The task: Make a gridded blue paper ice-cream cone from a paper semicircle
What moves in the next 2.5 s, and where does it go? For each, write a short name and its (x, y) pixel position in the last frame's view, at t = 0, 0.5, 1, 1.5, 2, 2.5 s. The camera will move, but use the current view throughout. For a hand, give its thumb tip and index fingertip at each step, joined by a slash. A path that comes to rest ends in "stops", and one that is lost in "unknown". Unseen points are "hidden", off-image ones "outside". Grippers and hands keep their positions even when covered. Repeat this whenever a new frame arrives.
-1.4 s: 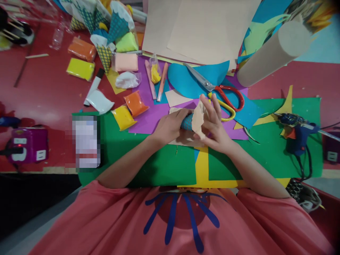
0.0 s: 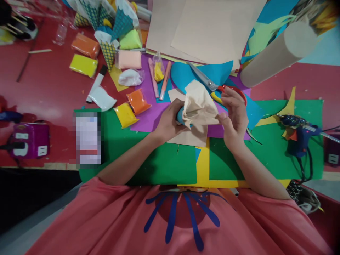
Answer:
blue paper cone: hidden (184, 116) (191, 125) (187, 122) (184, 119) (186, 119)
beige paper piece: hidden (198, 113) (202, 123) (201, 118) stops
right hand: (219, 113)/(219, 100) (200, 133)/(192, 129) (201, 126)/(203, 140) (203, 127)/(200, 131) (215, 126)/(212, 120) (196, 133)/(189, 122)

